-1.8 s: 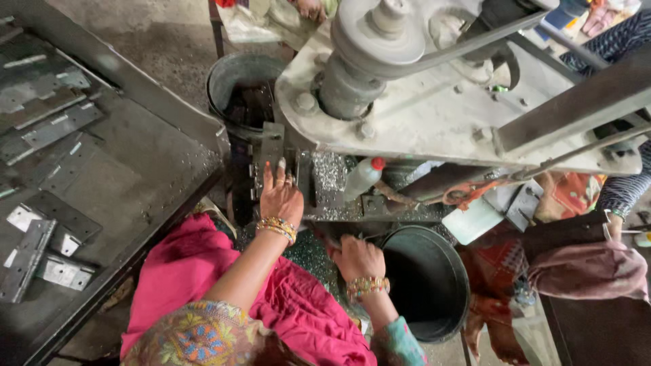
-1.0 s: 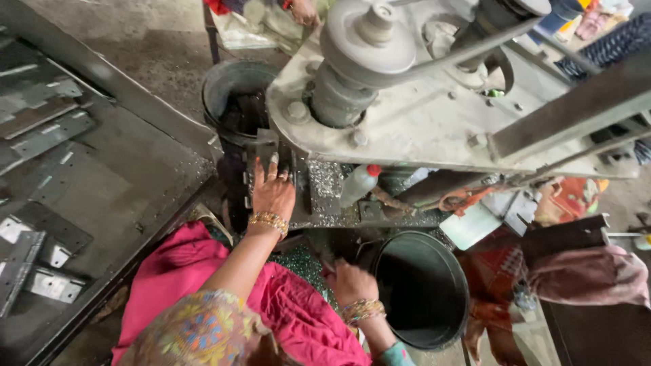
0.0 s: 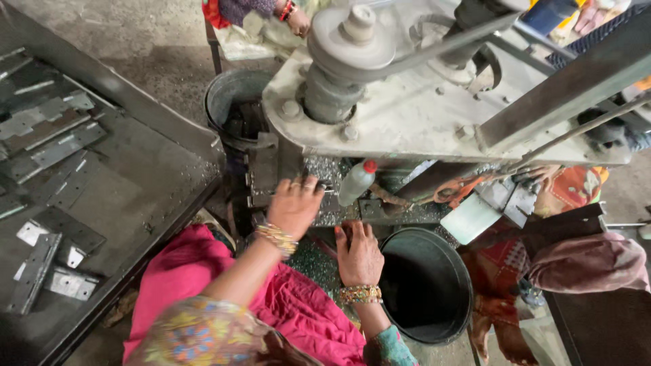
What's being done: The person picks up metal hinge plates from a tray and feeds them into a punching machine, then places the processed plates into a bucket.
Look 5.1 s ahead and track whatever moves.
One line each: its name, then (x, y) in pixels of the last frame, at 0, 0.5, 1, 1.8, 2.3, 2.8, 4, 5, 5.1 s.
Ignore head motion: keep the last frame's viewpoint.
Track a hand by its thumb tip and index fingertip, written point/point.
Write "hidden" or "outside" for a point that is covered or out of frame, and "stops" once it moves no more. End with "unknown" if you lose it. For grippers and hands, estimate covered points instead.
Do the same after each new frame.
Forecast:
steel hinge: (303, 187) (287, 193) (280, 188) (282, 182) (278, 183) (284, 180) hidden hidden hidden
steel hinge: (35, 272) (35, 272) (35, 272) (35, 272) (35, 272) (35, 272) (35, 272) (70, 235) (147, 202)
metal machine lever handle: (325, 247) (315, 236) (316, 255) (321, 256) (317, 267) (321, 266) (330, 242) (324, 241) (323, 242)
left hand: (312, 200)/(314, 189) (290, 215)/(288, 204) (290, 202)/(287, 186) (292, 201)/(288, 188) (290, 203)/(285, 196) (291, 194)/(289, 183) (134, 214)/(126, 215) (98, 226)/(91, 221) (159, 211)/(153, 195)
right hand: (338, 231)/(346, 228) (328, 233)/(337, 233) (325, 272)/(337, 273) (323, 271)/(337, 270) (322, 279)/(334, 280) (322, 278)/(334, 278) (344, 229)/(353, 227) (337, 235)/(347, 231) (333, 236)/(342, 230)

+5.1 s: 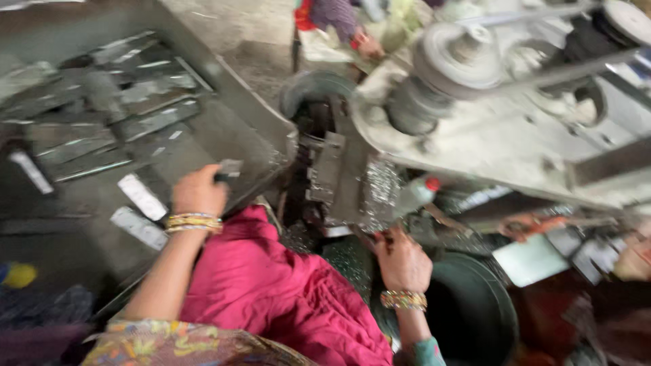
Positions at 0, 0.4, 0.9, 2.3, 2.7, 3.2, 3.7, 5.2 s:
steel hinge: (222, 173) (389, 216) (343, 184) (340, 181) (337, 176) (339, 166) (346, 160) (340, 186)
metal machine lever handle: (367, 241) (368, 241) (361, 239) (356, 243) (355, 261) (354, 258) stops
left hand: (219, 184)/(217, 168) (371, 220)/(373, 206) (335, 194)/(337, 173) (341, 196)/(337, 184) (337, 199)/(334, 186) (338, 185)/(335, 177) (344, 174)/(346, 158) (337, 205)/(341, 187)
right hand: (379, 237)/(388, 233) (380, 238)/(389, 231) (373, 237)/(385, 231) (363, 254)/(377, 256) (358, 277)/(371, 282) (359, 275)/(370, 273) (366, 261)/(377, 262) (363, 263)/(377, 270)

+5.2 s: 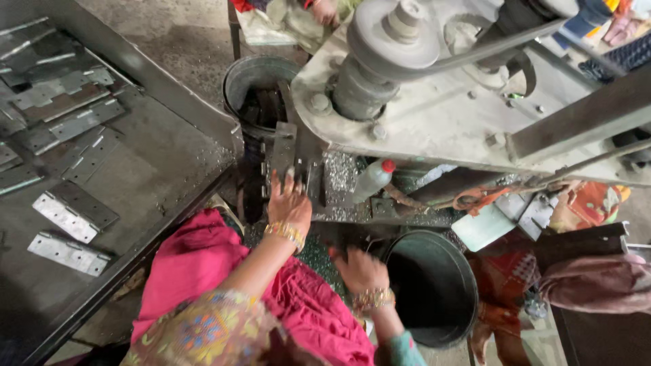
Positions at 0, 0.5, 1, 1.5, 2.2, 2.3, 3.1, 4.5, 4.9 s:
steel hinge: (298, 181) (299, 175) (296, 158) (294, 164) (293, 158) (293, 154) (297, 153) (298, 160) hidden
metal machine lever handle: (328, 245) (326, 246) (326, 239) (323, 242) (322, 235) (326, 242) (328, 235) (328, 235) (338, 233)
left hand: (301, 199)/(304, 179) (304, 192)/(302, 180) (301, 173)/(297, 169) (301, 181)/(298, 172) (300, 177)/(295, 168) (300, 174)/(295, 164) (304, 169)/(298, 162) (304, 184)/(302, 178) (228, 185)/(224, 182)
right hand: (335, 254)/(350, 258) (332, 257)/(348, 258) (338, 258)/(350, 259) (329, 253)/(348, 260) (330, 245)/(349, 256) (332, 251)/(350, 258) (334, 248)/(351, 261) (334, 240)/(351, 246) (351, 231)/(361, 227)

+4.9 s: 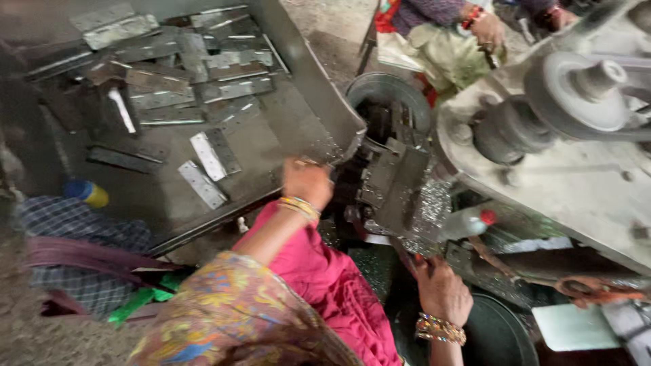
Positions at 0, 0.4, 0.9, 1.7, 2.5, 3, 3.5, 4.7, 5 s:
steel hinge: (216, 154) (226, 153) (260, 159) (396, 202) (394, 195) (395, 194) (396, 192) (406, 171) (406, 170)
metal machine lever handle: (406, 258) (409, 261) (408, 259) (404, 257) (400, 249) (396, 263) (395, 270) stops
left hand: (324, 177)/(320, 174) (235, 158)/(230, 148) (253, 169)/(239, 155) (379, 226)/(394, 205) (388, 206)/(385, 192) (387, 210)/(386, 193) (386, 206)/(384, 194) (395, 179)/(394, 170) (395, 180)/(403, 164)
right hand: (421, 262)/(430, 262) (423, 265)/(433, 268) (424, 266)/(434, 266) (408, 273)/(419, 272) (404, 258)/(419, 266) (399, 275)/(412, 283) (398, 282)/(410, 290) (402, 282)/(414, 284) (394, 286)/(406, 292)

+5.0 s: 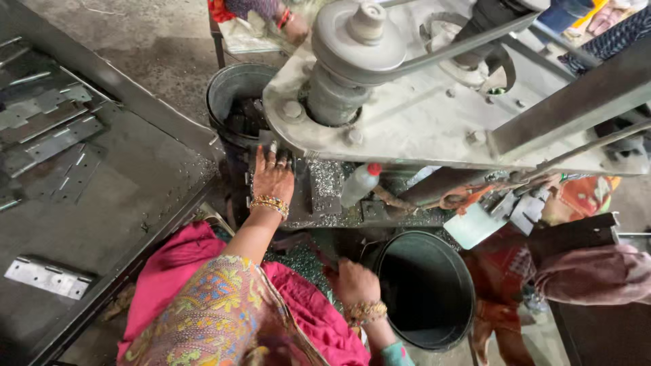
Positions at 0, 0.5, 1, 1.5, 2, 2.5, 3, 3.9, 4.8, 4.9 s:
steel hinge: (282, 161) (281, 160) (281, 158) (281, 159) (281, 162) (282, 161) (279, 156) (299, 183) (287, 187) (285, 191)
metal machine lever handle: (321, 256) (321, 262) (323, 257) (320, 260) (317, 237) (326, 257) (320, 264) (327, 250) (322, 257) (322, 265)
left hand: (289, 170)/(292, 152) (287, 170)/(288, 154) (288, 168)/(286, 154) (290, 167)/(290, 152) (288, 174)/(283, 168) (288, 172)/(282, 169) (283, 171)/(281, 159) (320, 202)/(318, 190) (292, 197)/(291, 183) (291, 202)/(291, 188)
right hand: (325, 270)/(340, 271) (326, 266)/(341, 273) (324, 272)/(337, 275) (323, 270)/(335, 272) (327, 249)/(339, 251) (323, 283)/(333, 282) (329, 279)/(337, 275) (334, 254)/(348, 251) (326, 271)/(340, 274) (325, 281)/(338, 284)

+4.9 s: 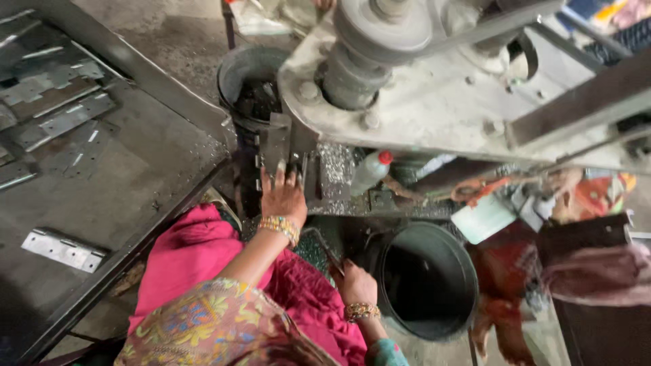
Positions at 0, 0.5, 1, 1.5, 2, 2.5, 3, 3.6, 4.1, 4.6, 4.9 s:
steel hinge: (293, 177) (294, 168) (295, 169) (292, 155) (290, 141) (288, 150) hidden hidden hidden hidden hidden
steel hinge: (64, 250) (64, 250) (64, 250) (64, 250) (64, 250) (64, 250) (64, 237) (121, 198) (124, 198) (117, 188) (201, 190)
metal machine lever handle: (329, 252) (328, 243) (331, 247) (328, 241) (329, 243) (326, 223) (336, 228) (334, 225) (333, 224) (330, 222) (327, 222)
left hand: (299, 189)/(299, 174) (302, 184)/(295, 170) (300, 186)/(293, 180) (300, 172)/(295, 163) (296, 151)/(294, 138) (298, 166)/(295, 154) (102, 232)/(88, 234) (130, 197)/(128, 189) (130, 193)/(127, 188) (125, 191)/(116, 180) (192, 177)/(188, 165)
right hand: (331, 268)/(344, 271) (332, 261)/(346, 258) (336, 261)/(348, 264) (333, 254)/(347, 256) (331, 259)/(347, 266) (335, 214)/(350, 209) (350, 211)/(360, 211) (349, 210)/(361, 210) (345, 213)/(358, 210) (341, 213)/(353, 210) (340, 214)/(353, 215)

